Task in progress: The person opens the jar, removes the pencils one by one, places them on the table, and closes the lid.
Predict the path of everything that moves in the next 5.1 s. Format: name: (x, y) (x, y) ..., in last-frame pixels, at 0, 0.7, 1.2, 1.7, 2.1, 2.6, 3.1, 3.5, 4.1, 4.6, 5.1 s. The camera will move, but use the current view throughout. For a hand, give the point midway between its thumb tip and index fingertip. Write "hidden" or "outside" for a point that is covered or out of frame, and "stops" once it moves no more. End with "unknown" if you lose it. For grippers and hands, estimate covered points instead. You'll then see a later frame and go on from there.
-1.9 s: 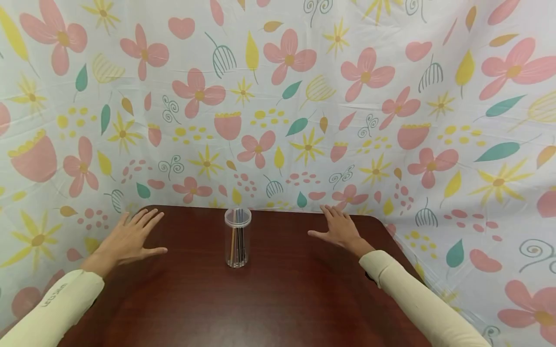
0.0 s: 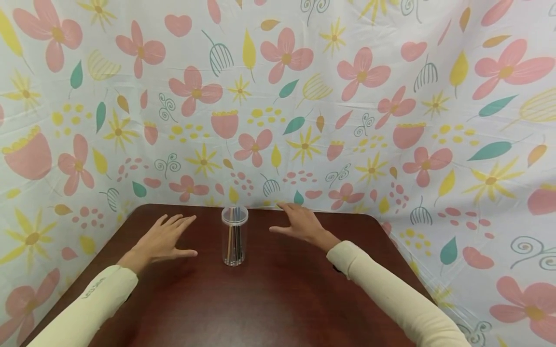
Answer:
left hand: (205, 235) (219, 233) (228, 232) (233, 230) (235, 230) (239, 229) stops
right hand: (283, 217) (269, 216) (262, 217) (255, 216) (248, 216) stops

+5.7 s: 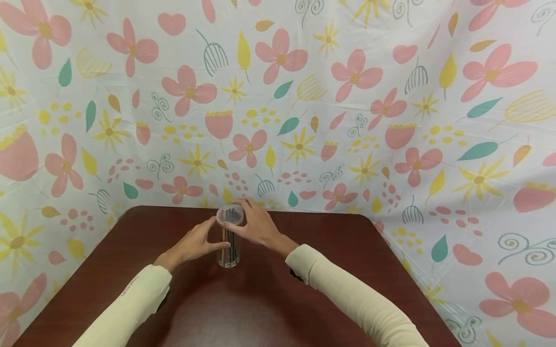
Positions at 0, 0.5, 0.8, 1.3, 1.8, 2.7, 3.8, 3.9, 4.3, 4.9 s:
clear round plastic lid: (230, 214) (230, 215) (229, 214) (230, 215) (230, 215) (233, 211) (255, 212) (256, 215) (253, 234) (253, 249)
right hand: (238, 213) (238, 218) (238, 216) (238, 218) (238, 216) (242, 211) (263, 212) (264, 216) (262, 233) (261, 249)

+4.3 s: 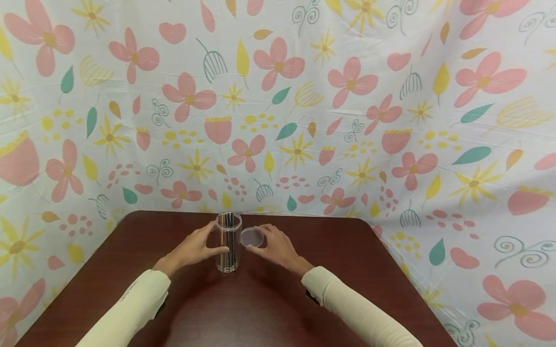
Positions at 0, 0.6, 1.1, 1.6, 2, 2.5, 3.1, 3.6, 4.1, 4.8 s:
clear round plastic lid: (252, 237) (251, 252) (251, 259) stops
right hand: (261, 237) (260, 253) (259, 261) (259, 260) (261, 252) (261, 242) (259, 229) (257, 221) (254, 212) (245, 210)

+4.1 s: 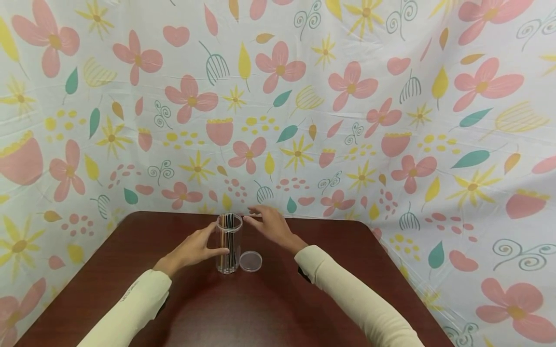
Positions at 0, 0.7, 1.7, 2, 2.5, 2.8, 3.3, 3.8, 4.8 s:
black pencil with eraser: hidden hidden hidden hidden hidden hidden (232, 236) (234, 233) (236, 223)
right hand: (255, 213) (246, 211) (242, 217) (240, 218) (239, 220) (240, 220) (241, 214) (244, 208) (245, 194)

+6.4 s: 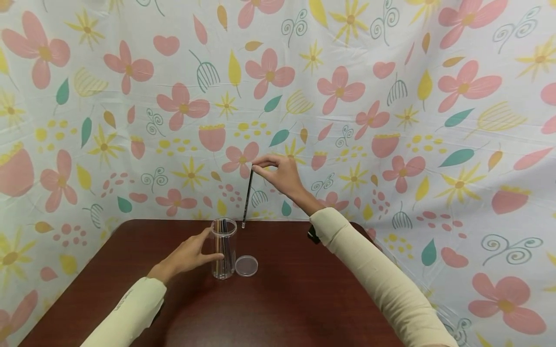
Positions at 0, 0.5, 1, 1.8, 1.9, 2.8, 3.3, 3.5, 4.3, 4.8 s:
black pencil with eraser: (248, 199) (259, 215) (263, 241) (263, 259) (262, 260) (259, 268) stops
right hand: (262, 166) (269, 185) (272, 211) (273, 228) (272, 229) (267, 240) (266, 243) (266, 245) (266, 247) (266, 233)

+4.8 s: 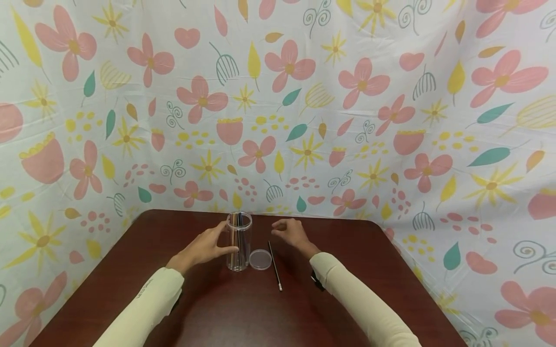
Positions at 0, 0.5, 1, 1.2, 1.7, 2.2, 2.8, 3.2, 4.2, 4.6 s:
right hand: (281, 229) (277, 218) (271, 208) (267, 207) (255, 208) (248, 214) (248, 216) (248, 218) (251, 211) (255, 205)

